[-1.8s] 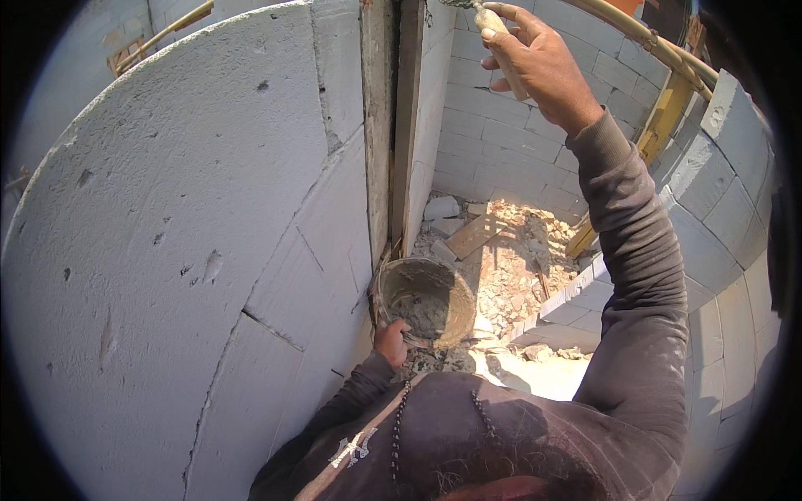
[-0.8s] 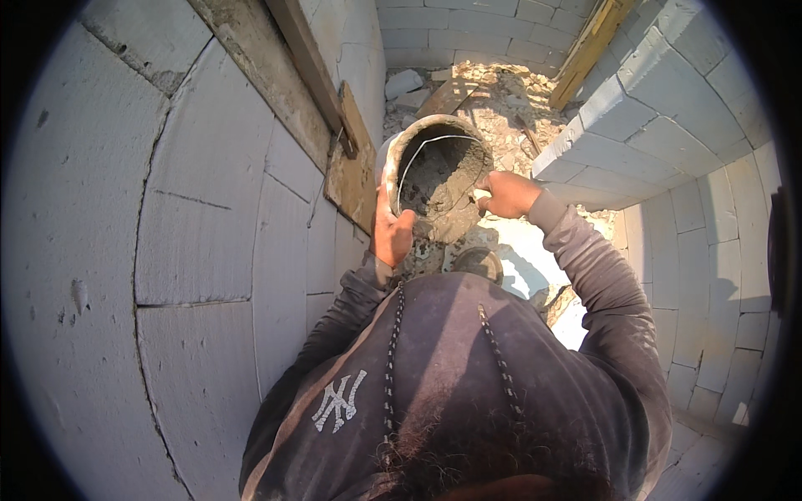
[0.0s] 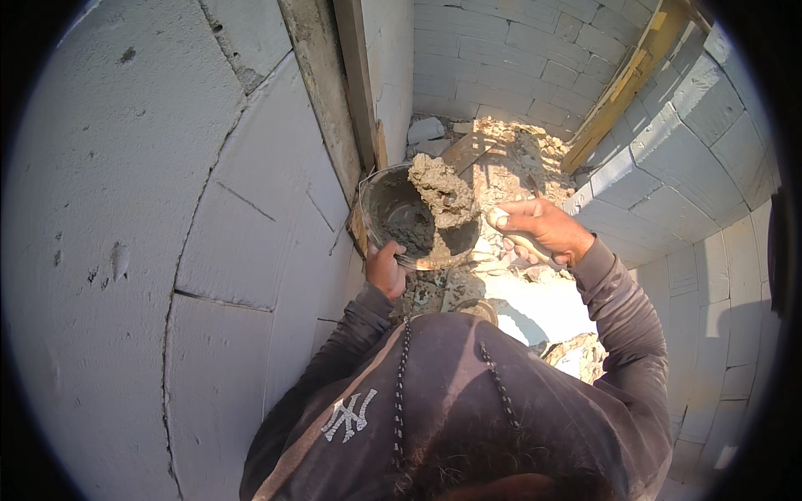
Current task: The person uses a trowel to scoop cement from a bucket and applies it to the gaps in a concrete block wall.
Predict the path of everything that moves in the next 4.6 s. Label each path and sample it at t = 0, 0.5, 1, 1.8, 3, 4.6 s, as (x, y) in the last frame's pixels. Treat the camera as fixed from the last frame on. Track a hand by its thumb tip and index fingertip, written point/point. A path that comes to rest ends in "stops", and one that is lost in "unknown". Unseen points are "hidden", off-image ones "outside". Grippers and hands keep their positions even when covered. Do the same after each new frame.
metal trowel with pale wooden handle: (476, 209) hidden outside (500, 215) outside (494, 234)
dark cement-crusted bucket with wire handle: (419, 215) (414, 215) (405, 221) (463, 218) (413, 221) (487, 218)
left hand: (398, 247)/(392, 231) (395, 243)/(393, 238) (388, 247)/(385, 236) (435, 247)/(427, 208) (395, 251)/(390, 240) (453, 245)/(456, 215)

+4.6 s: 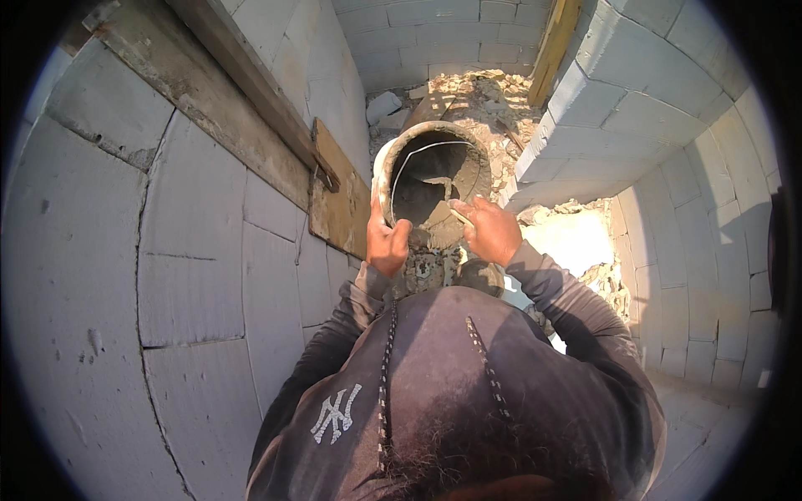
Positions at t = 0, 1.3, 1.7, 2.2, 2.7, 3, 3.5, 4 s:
metal trowel with pale wooden handle: (447, 197) (404, 208) (388, 191) hidden hidden (388, 100) (429, 205) (448, 179)
dark cement-crusted bucket with wire handle: (432, 183) (403, 182) (365, 180) (366, 201) (369, 197) (365, 182) (420, 183) (426, 174)
left hand: (405, 221)/(400, 191) (381, 230)/(358, 191) (354, 222)/(341, 205) (361, 233)/(359, 228) (358, 231)/(356, 223) (353, 218)/(344, 203) (391, 220)/(380, 189) (397, 214)/(375, 176)
right hand: (474, 226)/(459, 201) (427, 211)/(407, 207) (414, 194)/(406, 197) unknown

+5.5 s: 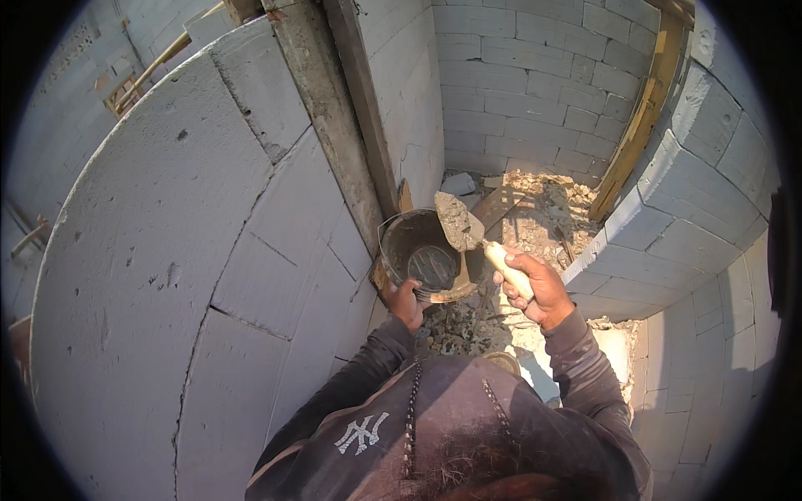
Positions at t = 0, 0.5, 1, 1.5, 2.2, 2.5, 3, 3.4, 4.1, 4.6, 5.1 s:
metal trowel with pale wooden handle: (482, 242) outside outside outside outside outside outside outside (572, 409) outside outside
dark cement-crusted bucket with wire handle: (432, 254) (435, 275) (433, 277) (431, 275) (432, 277) (439, 280) (438, 283) (461, 291) (538, 433) outside outside
left hand: (417, 283)/(411, 271) (418, 294)/(418, 294) (415, 297)/(410, 291) (417, 299)/(412, 290) (416, 298)/(417, 293) (421, 302)/(420, 294) (425, 304)/(425, 300) (438, 305)/(438, 308) (524, 414)/(548, 393) (464, 337)/(470, 321) (433, 315)/(445, 307)
right hand: (514, 256)/(497, 246) outside outside outside outside outside outside (475, 38)/(471, 31) (543, 438)/(559, 428) outside outside

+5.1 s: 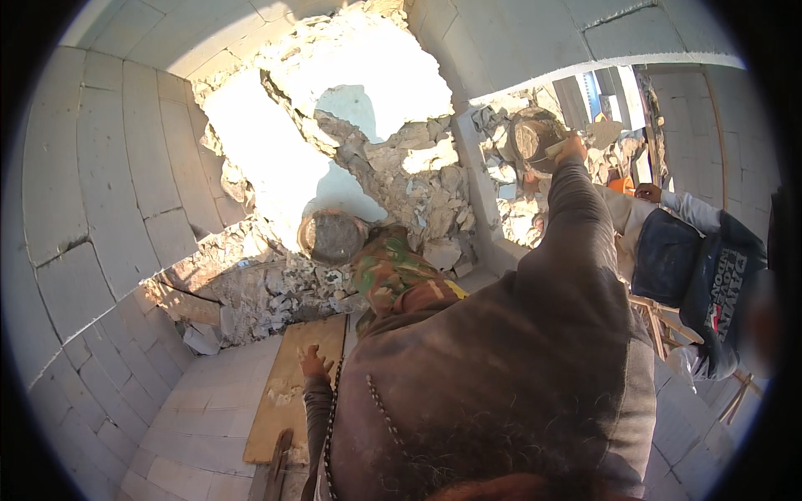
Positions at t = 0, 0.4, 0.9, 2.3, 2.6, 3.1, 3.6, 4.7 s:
metal trowel with pale wooden handle: (554, 149) (452, 171) (347, 208) outside outside outside (252, 469) hidden
dark cement-crusted bucket with wire handle: (536, 138) (486, 120) hidden hidden hidden hidden hidden hidden
orange cement-crusted bucket with wire handle: (331, 235) (331, 235) (331, 235) (253, 415) (259, 391) (260, 382) (264, 369) (257, 398)
left hand: (323, 348)/(308, 336) (335, 326)/(329, 323) (416, 357)/(417, 354) (299, 448)/(262, 425) (310, 449)/(271, 427) (322, 452)/(281, 436) (326, 448)/(286, 428) (324, 451)/(284, 436)
right hand: (562, 126)/(561, 132) (453, 195)/(457, 191) (340, 226)/(345, 225) outside outside outside (255, 469)/(242, 461) unknown

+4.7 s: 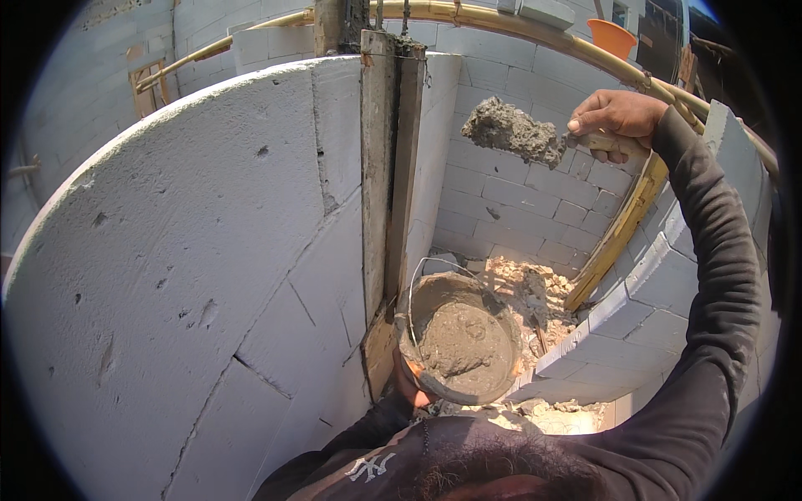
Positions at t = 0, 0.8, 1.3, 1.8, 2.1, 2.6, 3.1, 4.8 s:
metal trowel with pale wooden handle: (558, 140) (478, 41) (499, 334) (505, 366) (537, 285) (426, 0) (539, 155) outside
orange cement-crusted bucket with wire handle: (457, 338) (452, 347) (453, 350) (466, 358) (454, 346) (445, 342) stops
left hand: (391, 347)/(440, 345) (387, 349)/(431, 345) (388, 349)/(431, 340) (401, 350)/(442, 345) (389, 348)/(432, 341) (387, 354)/(420, 346) stops
right hand: (571, 126)/(579, 143) (494, 44)/(497, 59) (522, 354)/(520, 336) (520, 371)/(520, 360) (558, 287)/(558, 290) (486, 8)/(496, 6) (556, 185)/(554, 170) (485, 10)/outside

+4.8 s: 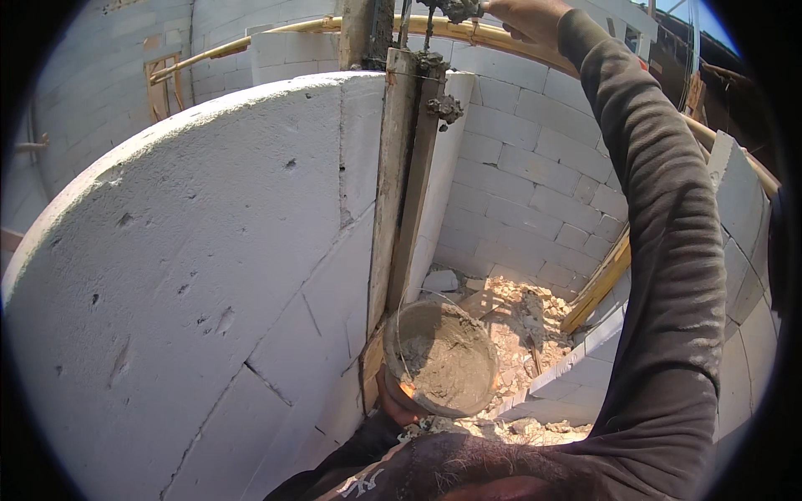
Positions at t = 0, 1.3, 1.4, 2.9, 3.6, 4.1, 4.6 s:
metal trowel with pale wooden handle: (466, 9) (495, 391) (498, 386) (503, 334) (507, 351) (515, 33) (536, 87)
orange cement-crusted bucket with wire handle: (440, 357) (463, 372) (462, 372) (444, 356) (452, 360) (437, 354) (432, 352)
left hand: (378, 369)/(419, 364) (397, 373)/(438, 364) (396, 373)/(436, 364) (376, 360)/(415, 350) (390, 364)/(431, 360) (381, 364)/(424, 355) (370, 360)/(414, 351)
right hand: (506, 33)/(497, 21) (505, 396)/(506, 388) (510, 390)/(512, 384) (522, 351)/(523, 339) (527, 349)/(531, 353) (543, 38)/(542, 47) (532, 94)/(534, 83)

